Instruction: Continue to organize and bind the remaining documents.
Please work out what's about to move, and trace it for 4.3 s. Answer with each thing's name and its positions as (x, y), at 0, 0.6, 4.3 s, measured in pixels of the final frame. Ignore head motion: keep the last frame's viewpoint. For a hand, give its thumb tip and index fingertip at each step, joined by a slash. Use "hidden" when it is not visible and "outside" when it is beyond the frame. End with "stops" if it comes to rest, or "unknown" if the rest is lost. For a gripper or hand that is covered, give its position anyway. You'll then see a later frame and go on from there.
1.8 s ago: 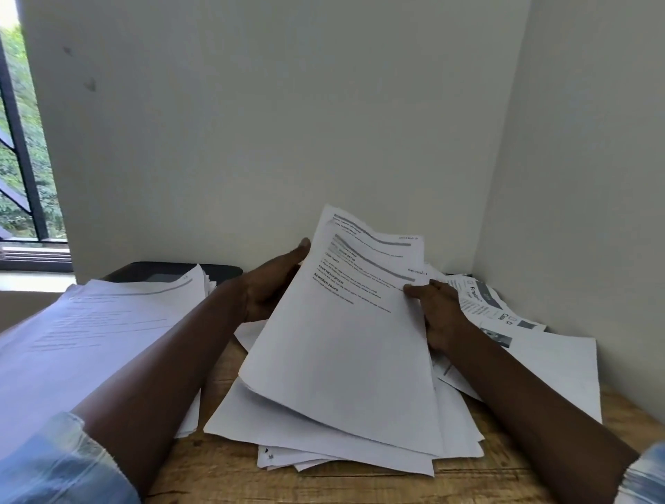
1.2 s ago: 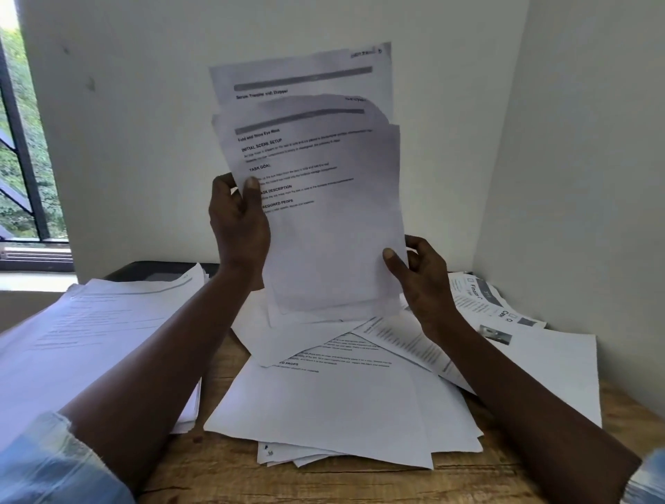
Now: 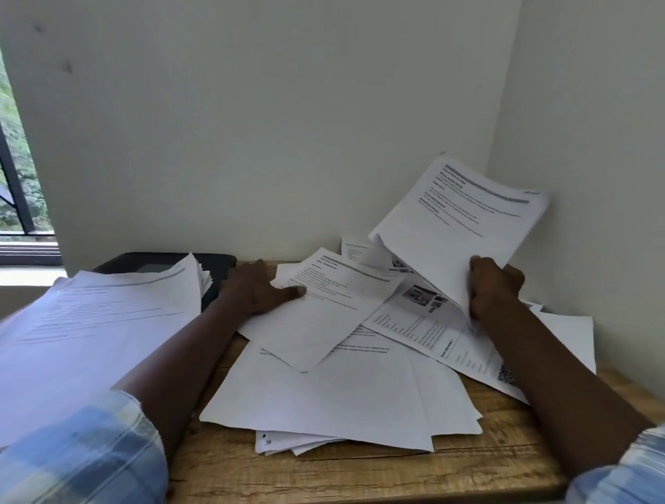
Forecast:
stack of printed papers: (457, 229) (462, 233) (374, 310)
printed text sheet: (322, 390) (322, 390) (350, 371)
left hand: (306, 284)/(267, 276) (305, 288)/(279, 289) (332, 219)/(337, 220)
right hand: (470, 260)/(481, 263) (470, 260)/(482, 267) (401, 273)/(415, 271)

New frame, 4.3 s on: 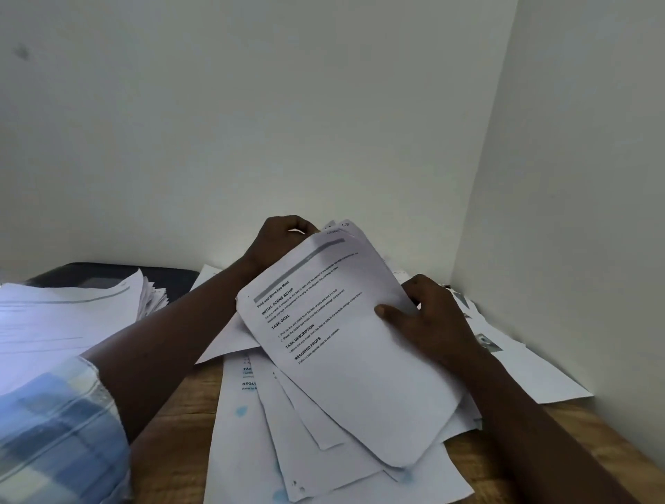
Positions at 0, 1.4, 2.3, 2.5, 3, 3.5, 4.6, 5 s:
stack of printed papers: (348, 343) (366, 344) (369, 347) (369, 346) (379, 347) (410, 304) (362, 303) (348, 291)
printed text sheet: (229, 327) (254, 311) (261, 296) (262, 302) (259, 339) (260, 354) (267, 293) hidden
left hand: (308, 240)/(313, 241) (263, 285)/(232, 291) (259, 256)/(256, 269) (286, 251)/(283, 273) (326, 274)/(318, 300) (335, 281)/(337, 313) (259, 265)/(256, 266) (297, 243)/(303, 257)
right hand: (379, 304)/(395, 302) (401, 307)/(403, 313) (408, 304)/(410, 307) (407, 307)/(406, 309) (413, 304)/(413, 303) (446, 298)/(447, 304) (404, 294)/(414, 297) (403, 282)/(402, 286)

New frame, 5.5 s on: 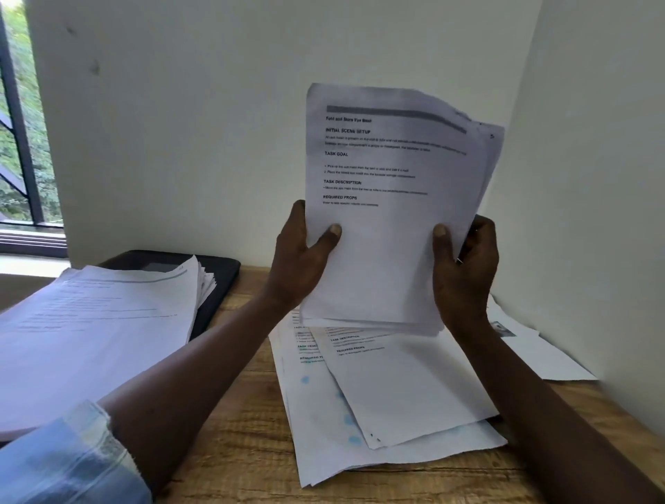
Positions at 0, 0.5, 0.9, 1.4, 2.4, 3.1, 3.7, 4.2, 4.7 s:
stack of printed papers: (387, 208) (477, 239) (481, 249) (469, 240) (373, 289) (394, 266) (377, 222) (373, 223) (435, 230)
printed sheet with black corner mark: (400, 374) (408, 382) (408, 384) (395, 372) (307, 355) (316, 320) (301, 192) hidden hidden
left hand: (337, 225)/(326, 211) (351, 287)/(327, 288) (347, 322)/(328, 307) (331, 315)/(324, 299) (298, 237)/(296, 234) (348, 264)/(343, 260) (323, 251)/(319, 231) (337, 245)/(327, 220) (337, 244)/(325, 260)
right hand: (438, 228)/(453, 221) (491, 264)/(495, 263) (488, 278)/(499, 283) (458, 272)/(460, 274) (408, 270)/(409, 277) (429, 265)/(431, 261) (412, 267)/(418, 248) (419, 255)/(427, 238) (451, 254)/(460, 257)

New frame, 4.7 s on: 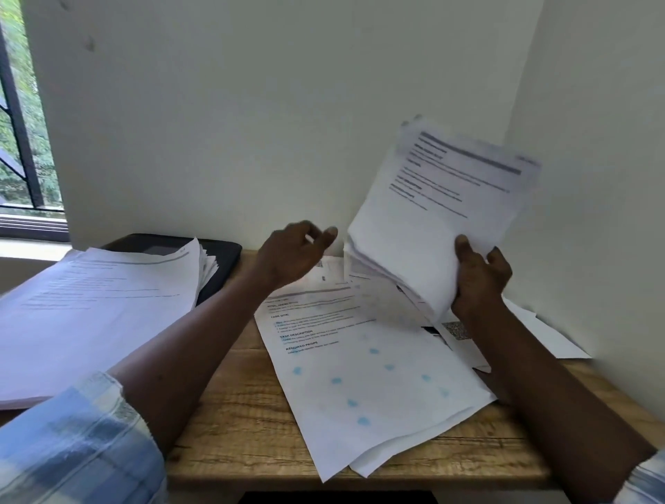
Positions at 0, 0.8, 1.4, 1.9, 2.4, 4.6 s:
stack of printed papers: (436, 213) (425, 231) (368, 327) (386, 276) (455, 230) (379, 260)
blue-spotted printed sheet: (359, 364) (338, 326) (330, 390) (326, 321) hidden hidden
blue-spotted printed sheet: (395, 449) (395, 449) (395, 449) (395, 449) (364, 367) (418, 219)
left hand: (338, 225)/(326, 242) (313, 251)/(313, 250) (300, 251)/(312, 247) (286, 228)/(295, 240) (332, 299)/(309, 287) (325, 222)/(328, 224)
right hand: (452, 236)/(461, 239) (447, 248)/(450, 248) (380, 279)/(381, 266) (428, 242)/(433, 243) (476, 250)/(475, 257) (429, 265)/(433, 251)

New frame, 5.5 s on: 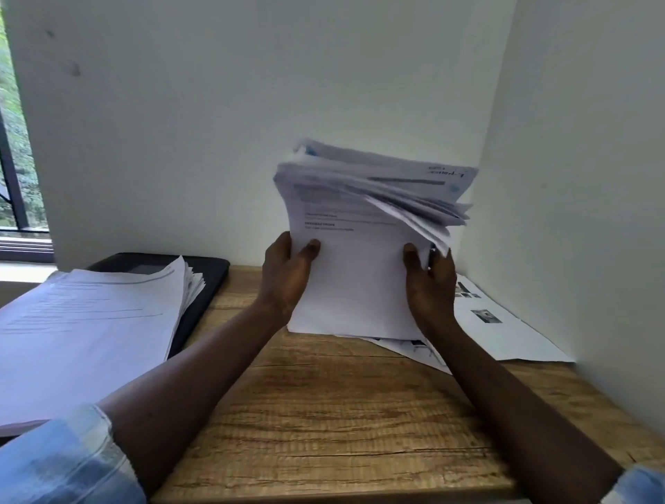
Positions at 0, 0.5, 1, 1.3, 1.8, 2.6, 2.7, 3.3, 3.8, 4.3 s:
stack of printed papers: (364, 241) (361, 244) (397, 213) (419, 218) (356, 262) (332, 263) (331, 263) (342, 251) (342, 252) (344, 246)
left hand: (313, 240)/(315, 232) (312, 244)/(313, 239) (324, 241)/(312, 234) (361, 264)/(360, 249) (275, 239)/(281, 223) (253, 258)/(263, 251) (243, 261)/(253, 257) (263, 249)/(265, 241) (272, 257)/(273, 248) (275, 254)/(277, 246)
right hand: (416, 242)/(419, 238) (406, 246)/(406, 251) (431, 242)/(433, 249) (451, 254)/(456, 256) (428, 253)/(454, 243) (406, 257)/(412, 255) (402, 265)/(410, 259) (419, 251)/(420, 253) (405, 266)/(409, 262) (411, 256)/(415, 265)

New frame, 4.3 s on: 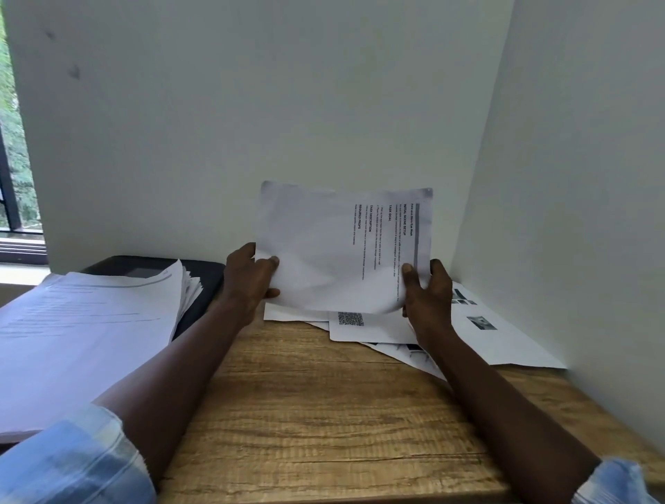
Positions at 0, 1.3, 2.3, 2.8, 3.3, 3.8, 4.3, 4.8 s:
stack of printed papers: (343, 251) (351, 316) (394, 358) (397, 354) (386, 348) (379, 345) (355, 360) (351, 365)
metal stapler with blue tip: hidden hidden (441, 276) (441, 268) (440, 259) (439, 249) (382, 283) (379, 297)
left hand: (274, 259)/(276, 251) (274, 287)/(269, 285) (428, 268)/(434, 267) (431, 276)/(437, 277) (441, 263)/(435, 256) (428, 236)/(440, 232) (398, 252)/(401, 250) (374, 304)/(384, 290)
right hand: (408, 262)/(412, 271) (436, 272)/(432, 266) (425, 306)/(422, 308) (419, 304)/(416, 303) stops

